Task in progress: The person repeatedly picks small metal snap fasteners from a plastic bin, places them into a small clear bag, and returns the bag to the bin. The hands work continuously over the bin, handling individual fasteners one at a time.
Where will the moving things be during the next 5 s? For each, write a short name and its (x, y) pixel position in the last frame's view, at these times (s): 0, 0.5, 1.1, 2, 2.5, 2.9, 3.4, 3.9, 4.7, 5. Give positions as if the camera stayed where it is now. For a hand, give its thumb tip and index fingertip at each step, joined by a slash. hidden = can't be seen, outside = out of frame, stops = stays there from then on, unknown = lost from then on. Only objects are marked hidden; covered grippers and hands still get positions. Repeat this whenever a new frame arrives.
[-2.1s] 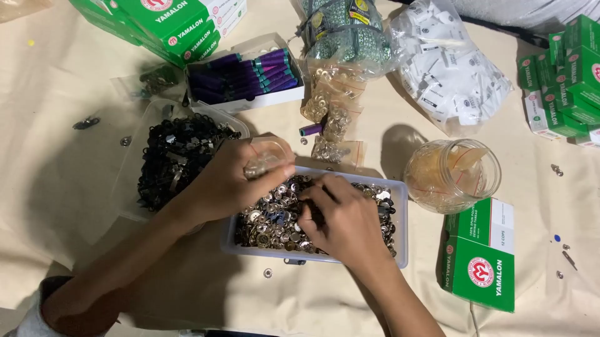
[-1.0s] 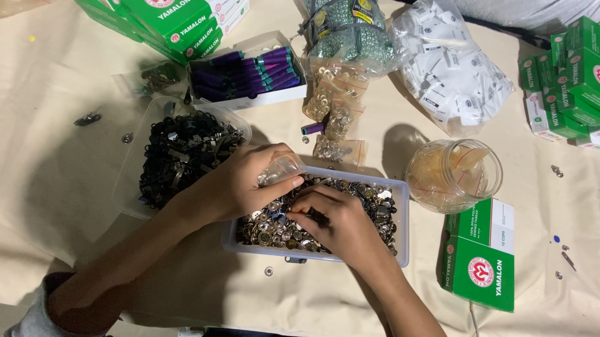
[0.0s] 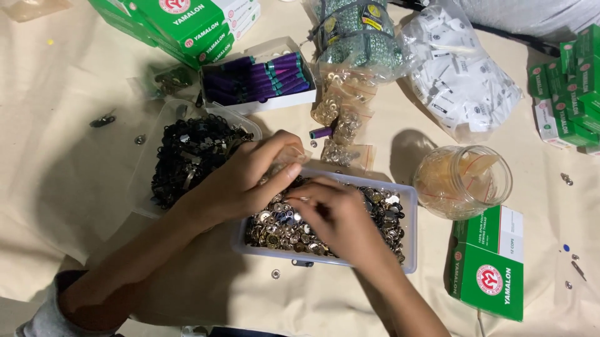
small clear zip bag of snap fasteners: (287, 160) (298, 188) (298, 181) (302, 182) (300, 181) (301, 181) (296, 193) (300, 201) (299, 198) (305, 213)
left hand: (297, 161)/(308, 155) (314, 201)/(318, 176) (312, 200)/(316, 167) (309, 198)/(311, 180) (306, 192)/(311, 180) (306, 194)/(313, 181) (312, 208)/(312, 186) (310, 219)/(310, 201) (314, 215)/(314, 190) (312, 211)/(326, 203)
right hand: (290, 204)/(284, 200) (326, 187)/(317, 180) (345, 185)/(339, 180) (330, 216)/(328, 203) (338, 211)/(340, 192) (349, 204)/(339, 200) (333, 211)/(325, 206) (346, 199)/(344, 193) (340, 206)/(335, 204) (342, 206)/(342, 203)

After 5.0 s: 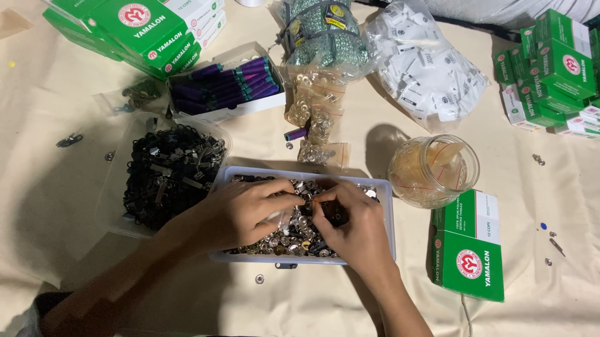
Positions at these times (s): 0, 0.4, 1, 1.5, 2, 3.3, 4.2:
small clear zip bag of snap fasteners: (278, 215) (277, 212) (274, 211) (276, 210) (277, 196) (281, 196) (283, 206)
left hand: (285, 213)/(299, 204) (274, 212)/(284, 208) (288, 218)/(297, 196) (298, 234)/(310, 181) (291, 211)/(292, 189) (289, 209)/(293, 191) (292, 219)/(298, 192)
right hand: (316, 206)/(316, 202) (311, 218)/(297, 213) (302, 208)/(298, 199) (292, 214)/(291, 204) (308, 245)/(307, 225) (310, 222)/(308, 217) (319, 201)/(316, 200)

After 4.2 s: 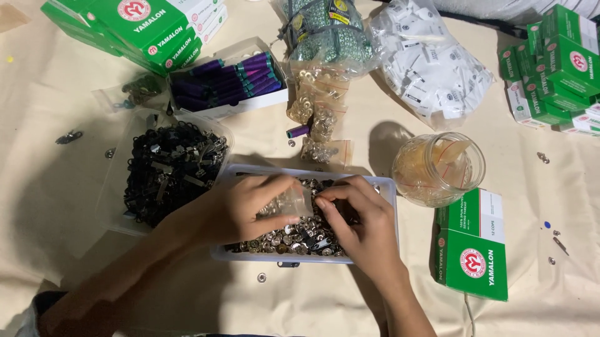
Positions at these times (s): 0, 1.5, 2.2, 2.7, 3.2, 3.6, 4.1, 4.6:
small clear zip bag of snap fasteners: (286, 204) (282, 189) (280, 188) (278, 190) (282, 189) (279, 180) (280, 177) (278, 174)
left hand: (295, 218)/(301, 190) (292, 201)/(289, 188) (292, 201)/(289, 188) (293, 205)/(291, 188) (294, 202)/(287, 191) (291, 191)/(283, 184) (289, 184)/(284, 182) (286, 181)/(277, 184)
right hand: (322, 199)/(319, 198) (317, 204)/(312, 200) (304, 218)/(298, 219) (324, 199)/(321, 191) (337, 213)/(325, 201) (333, 201)/(317, 195) (325, 209)/(315, 195) (315, 211)/(293, 199)

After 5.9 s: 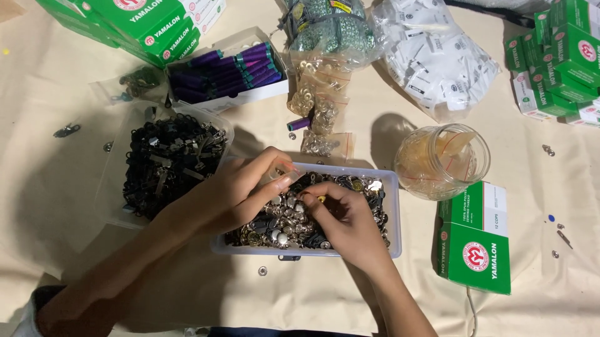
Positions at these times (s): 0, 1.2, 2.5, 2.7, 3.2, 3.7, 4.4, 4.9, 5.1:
small clear zip bag of snap fasteners: (282, 174) (277, 197) (276, 204) (276, 200) (275, 194) (277, 196) (273, 180) stops
left hand: (284, 182)/(292, 175) (273, 202)/(292, 176) (277, 210)/(285, 198) (277, 205)/(288, 192) (281, 193)/(294, 175) (295, 215)/(297, 187) (294, 204)/(289, 177) (291, 190)/(278, 171) (292, 192)/(279, 170)
right hand: (308, 197)/(298, 195) (326, 205)/(314, 196) (296, 214)/(289, 207) (291, 216)/(290, 206) (290, 214)/(289, 206) (313, 194)/(311, 183) (316, 195)/(308, 190) (290, 209)/(289, 199) (293, 210)/(289, 202)

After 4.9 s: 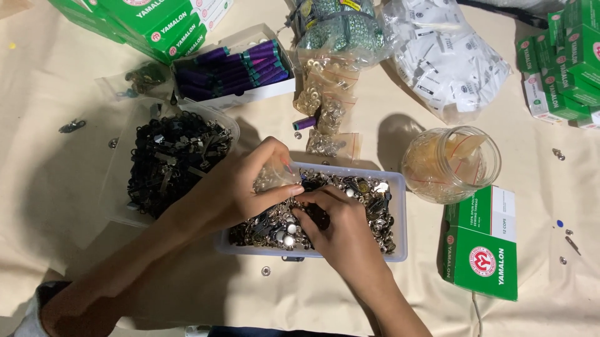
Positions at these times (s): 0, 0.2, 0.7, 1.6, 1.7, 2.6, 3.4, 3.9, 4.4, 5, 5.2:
small clear zip bag of snap fasteners: (277, 176) (278, 176) (278, 181) (281, 180) (281, 180) (281, 197) (283, 187) (282, 180) (280, 178) (281, 192) (282, 196)
left hand: (297, 191)/(284, 171) (298, 192)/(285, 170) (299, 196)/(285, 181) (297, 192)/(296, 178) (296, 191)/(296, 178) (305, 214)/(299, 188) (299, 206)/(298, 181) (296, 192)/(294, 176) (295, 190)/(293, 176) (298, 205)/(297, 182) (300, 207)/(297, 188)
right hand: (295, 209)/(295, 199) (299, 210)/(295, 202) (313, 200)/(307, 197) (304, 209)/(297, 203) (307, 205)/(302, 200) (307, 202)/(303, 196) (301, 207)/(297, 202) (283, 221)/(284, 212) (299, 207)/(299, 200) (311, 201)/(312, 199) (307, 204)/(309, 199)

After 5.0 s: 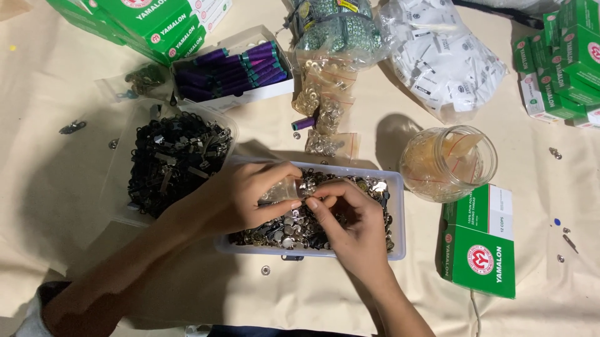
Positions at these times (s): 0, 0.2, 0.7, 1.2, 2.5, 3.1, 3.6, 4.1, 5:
small clear zip bag of snap fasteners: (281, 191) (282, 195) (285, 196) (281, 177) (281, 176) (281, 176) (282, 177) (282, 178) (283, 184)
silver snap fastener: (307, 189) (303, 193) (314, 198) (337, 197) hidden hidden hidden hidden hidden
left hand: (298, 203)/(297, 181) (300, 206)/(297, 187) (300, 211)/(301, 186) (294, 187)/(298, 173) (297, 192)/(294, 178) (296, 195)/(292, 177) (295, 196)/(293, 173) (298, 195)/(293, 172) (299, 194)/(304, 166)
right hand: (311, 199)/(311, 197) (307, 203)/(308, 197) (326, 197)/(317, 189) (356, 191)/(344, 198) (308, 204)/(306, 194) (314, 196)/(311, 190) (306, 205)/(300, 196) (300, 201)/(297, 193) (324, 190)/(321, 183)

